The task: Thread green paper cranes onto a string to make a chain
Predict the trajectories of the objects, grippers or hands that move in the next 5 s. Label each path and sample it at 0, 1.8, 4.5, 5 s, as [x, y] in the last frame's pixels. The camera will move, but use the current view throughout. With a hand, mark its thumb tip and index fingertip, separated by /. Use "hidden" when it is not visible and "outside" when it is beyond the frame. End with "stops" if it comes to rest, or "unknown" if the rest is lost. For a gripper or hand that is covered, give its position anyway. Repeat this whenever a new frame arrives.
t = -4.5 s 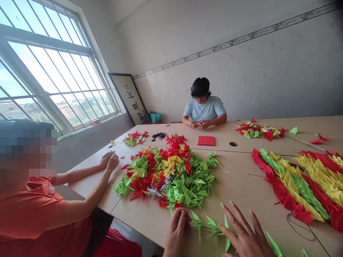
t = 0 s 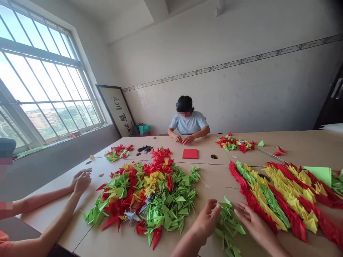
string of green paper cranes: [228, 226] [222, 203] [219, 203] [220, 210]
left hand: [221, 204]/[221, 204] [220, 196]/[217, 199] [215, 190]/[214, 194] [217, 191]/[217, 197]

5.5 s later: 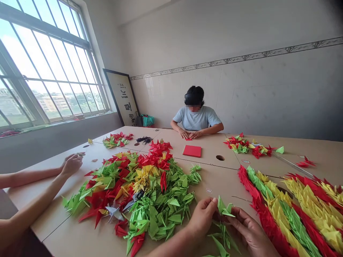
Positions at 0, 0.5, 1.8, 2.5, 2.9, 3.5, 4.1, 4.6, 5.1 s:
string of green paper cranes: [223, 227] [223, 229] [230, 234] [221, 231] [221, 225] [227, 222] [228, 226] [227, 226] [229, 228]
left hand: [219, 198]/[220, 210] [229, 212]/[224, 211] [233, 226]/[228, 209] [222, 210]/[218, 204] [224, 214]/[219, 204] [227, 212]/[221, 203] [230, 216]/[225, 208] [226, 212]/[220, 206] [229, 217]/[224, 203]
right hand: [228, 216]/[226, 210] [228, 214]/[226, 208] [239, 208]/[241, 209] [235, 218]/[232, 203] [229, 218]/[226, 209] [240, 211]/[241, 213] [234, 212]/[232, 208] [229, 216]/[227, 209] [233, 212]/[229, 210]

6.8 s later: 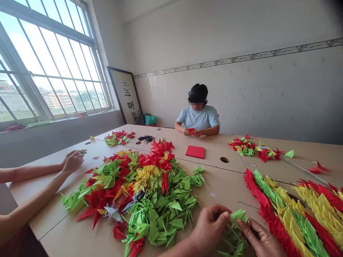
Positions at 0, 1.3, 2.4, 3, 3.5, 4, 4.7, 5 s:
string of green paper cranes: [235, 234] [238, 230] [237, 226] [233, 227] [232, 229] [229, 231] [232, 240] [234, 243]
left hand: [233, 213]/[233, 219] [241, 228]/[228, 215] [244, 237]/[234, 207] [235, 216]/[231, 219] [234, 220]/[230, 221] [228, 221]/[222, 210] [235, 228]/[232, 219] [241, 229]/[233, 223]

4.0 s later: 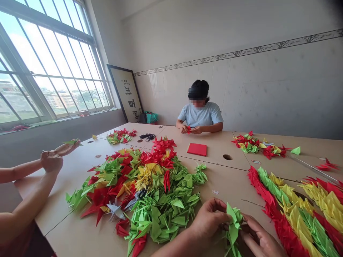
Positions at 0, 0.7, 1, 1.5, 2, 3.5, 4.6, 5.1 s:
string of green paper cranes: [233, 230] [236, 239] [239, 242] [237, 244] [243, 242] [238, 232] [241, 237] [240, 237]
left hand: [232, 219]/[226, 208] [240, 226]/[236, 217] [246, 228]/[237, 222] [246, 222]/[234, 221] [232, 205]/[233, 210] [238, 219]/[220, 190] [241, 219]/[235, 210] [237, 213]/[228, 208]
right hand: [240, 229]/[233, 217] [237, 223]/[235, 224] [238, 226]/[238, 227] [238, 221]/[238, 224] [248, 218]/[247, 220] [242, 219]/[237, 209] [244, 219]/[240, 212] [240, 220]/[241, 215]

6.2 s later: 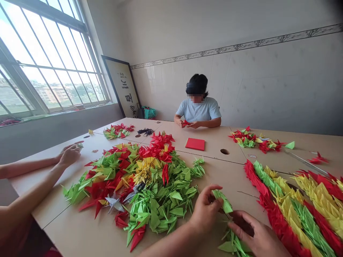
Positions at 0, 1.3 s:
string of green paper cranes: [232, 227] [242, 231]
left hand: [227, 199]/[223, 190] [249, 224]/[243, 213]
right hand: [230, 222]/[228, 219] [245, 213]/[244, 208]

